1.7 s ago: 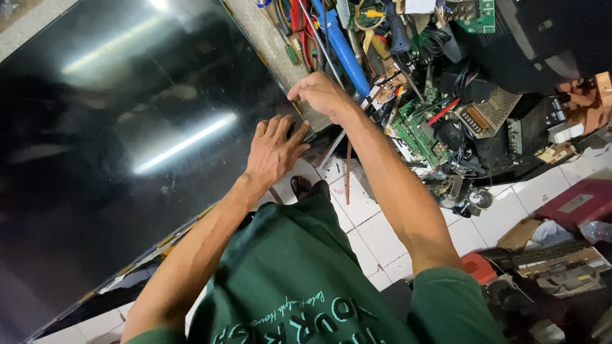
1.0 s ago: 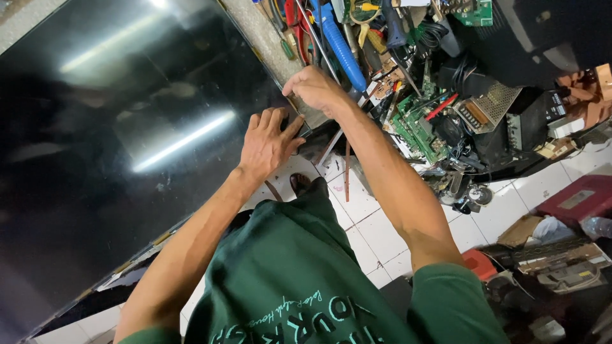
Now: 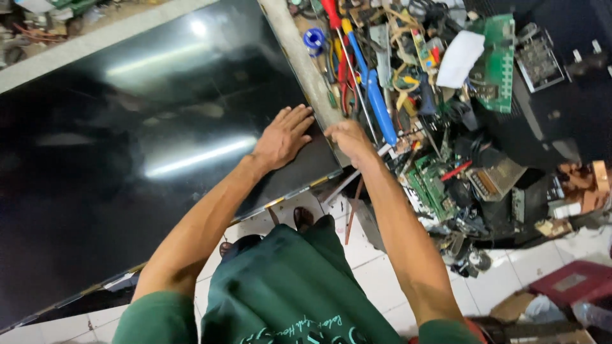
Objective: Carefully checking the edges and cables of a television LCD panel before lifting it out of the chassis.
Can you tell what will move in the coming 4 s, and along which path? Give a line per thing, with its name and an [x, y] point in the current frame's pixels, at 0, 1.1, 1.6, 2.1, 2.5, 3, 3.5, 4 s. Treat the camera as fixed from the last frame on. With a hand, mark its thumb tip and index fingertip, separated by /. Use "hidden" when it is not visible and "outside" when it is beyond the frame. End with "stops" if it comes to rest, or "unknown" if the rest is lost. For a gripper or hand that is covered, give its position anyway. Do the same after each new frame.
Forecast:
black LCD panel with green circuit strip: [129, 153] [114, 147] [120, 141] [129, 136] [133, 129] [131, 131] [133, 127] [131, 133]
left hand: [313, 137]/[314, 119] [222, 20]/[216, 16] [224, 6]/[215, 6] outside outside outside/[227, 6] outside/[234, 2] [253, 7]/outside
right hand: [335, 137]/[326, 134] [335, 143]/[324, 138] [333, 143]/[323, 139] [332, 144]/[323, 139] [332, 144]/[323, 141] [328, 145]/[321, 142] stops

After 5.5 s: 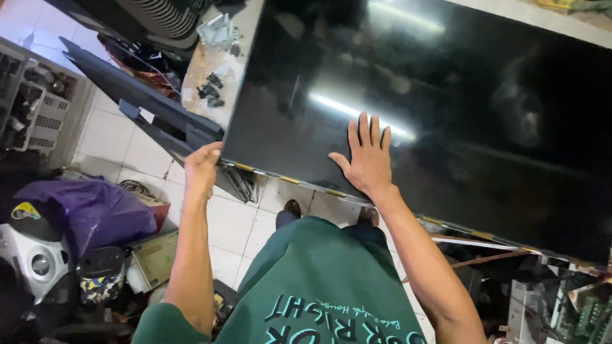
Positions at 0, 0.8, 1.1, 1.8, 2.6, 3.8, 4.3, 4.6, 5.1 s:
black LCD panel with green circuit strip: [426, 119] [395, 116] [400, 115] [415, 124] [408, 123] [407, 129] stops
left hand: [218, 150]/[222, 142] [214, 156]/[220, 147] [232, 175]/[227, 162] [311, 197]/[310, 188] [281, 183]/[274, 174] [269, 180]/[265, 170] [267, 177]/[263, 172] [267, 174]/[269, 170] [274, 172]/[274, 170]
right hand: [331, 154]/[353, 122] [305, 135]/[324, 106] [382, 165]/[384, 157] [444, 241]/[440, 232] [455, 233]/[445, 228] [463, 232]/[443, 209] [473, 232]/[453, 208] stops

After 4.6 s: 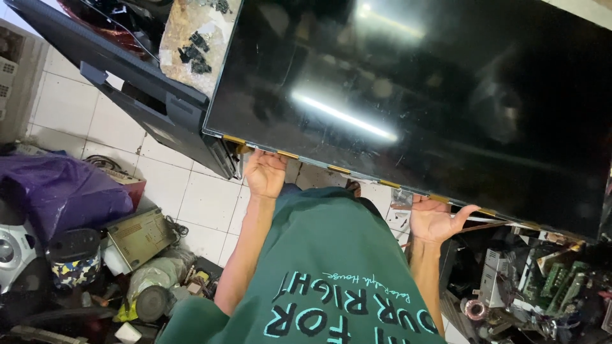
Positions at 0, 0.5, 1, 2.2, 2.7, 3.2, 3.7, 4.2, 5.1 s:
black LCD panel with green circuit strip: [416, 100] [416, 100] [416, 96] [417, 97] [434, 104] [432, 98] [416, 94] [431, 100] [429, 100]
left hand: [259, 150]/[261, 145] [268, 148]/[267, 145] [268, 168]/[270, 165] [310, 173]/[308, 165] [314, 174]/[311, 165] [316, 171]/[316, 168] [307, 173]/[305, 169] [294, 169]/[294, 175] [270, 159]/[268, 150]
right hand: [474, 206]/[451, 183] [478, 207]/[454, 182] [470, 219]/[449, 197] [507, 236]/[496, 229] [548, 240]/[532, 233] [562, 240]/[545, 230] [560, 240]/[543, 229] [567, 243]/[551, 229] [571, 244]/[552, 229]

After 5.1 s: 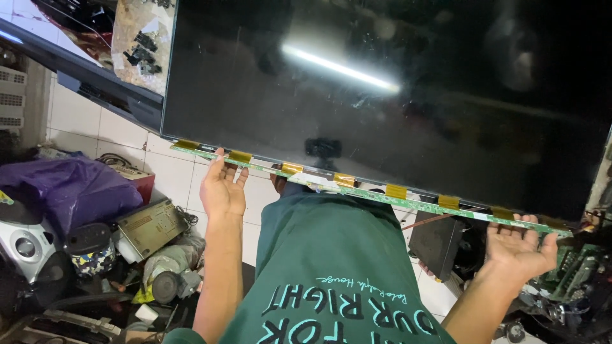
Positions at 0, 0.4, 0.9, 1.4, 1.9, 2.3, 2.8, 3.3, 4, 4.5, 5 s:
black LCD panel with green circuit strip: [384, 84] [384, 85] [391, 78] [380, 78] [389, 80] [377, 65] [374, 65] [377, 57] [391, 81] [387, 73] [379, 73]
left hand: [222, 160]/[222, 150] [221, 156]/[221, 149] [219, 149]/[222, 155] [214, 147]/[220, 151] [214, 146]/[219, 149] [213, 146]/[217, 153] [214, 147]/[218, 151] [216, 143]/[221, 152] [220, 148]/[222, 151] [221, 150]/[222, 151] [216, 151]/[222, 155]
right hand: [553, 235]/[537, 218] [547, 234]/[536, 219] [541, 226]/[540, 224] [534, 224]/[531, 219] [537, 218]/[538, 223] [533, 217]/[531, 220] [527, 213]/[531, 218] [524, 210]/[525, 222] [535, 210]/[531, 218] [528, 219]/[531, 221] [519, 227]/[527, 226]

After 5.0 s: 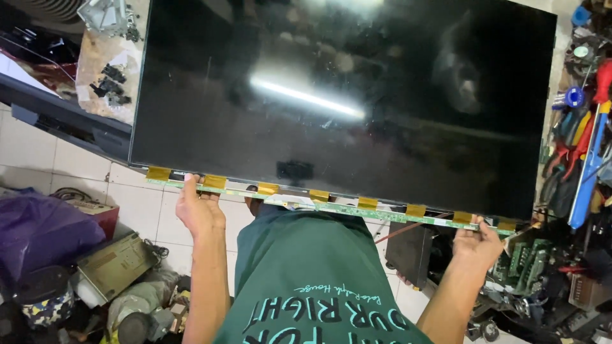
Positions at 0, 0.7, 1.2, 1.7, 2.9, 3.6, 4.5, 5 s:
black LCD panel with green circuit strip: [344, 96] [353, 97] [352, 96] [331, 94] [349, 95] [325, 92] [346, 105] [346, 100]
left hand: [191, 176]/[198, 179] [185, 182]/[196, 178] [192, 187]/[197, 180] [193, 188]/[196, 182] [137, 173]/[136, 164] [135, 156]/[136, 157] [223, 192]/[220, 193] [191, 182]/[194, 172]
right hand: [480, 226]/[486, 225] [485, 230]/[490, 223] [494, 230]/[495, 223] [493, 229]/[490, 227] [490, 218]/[484, 216] [489, 214]/[484, 211] [466, 223]/[466, 220] [468, 220]/[467, 215]

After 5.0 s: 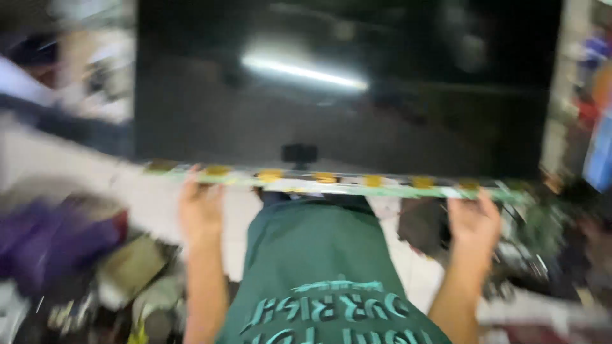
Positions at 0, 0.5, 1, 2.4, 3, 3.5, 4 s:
black LCD panel with green circuit strip: [342, 76] [342, 82] [339, 80] [322, 65] [345, 65] [348, 79] [341, 69]
left hand: [191, 178]/[193, 168] [183, 178]/[189, 169] [185, 179]/[189, 169] [174, 164]/[179, 172] [185, 168]/[184, 173] stops
right hand: [480, 191]/[479, 185] [501, 195]/[493, 189] [515, 196]/[495, 185] [497, 180]/[502, 180] [505, 180]/[503, 183] [504, 182]/[502, 191] [493, 181]/[495, 188]

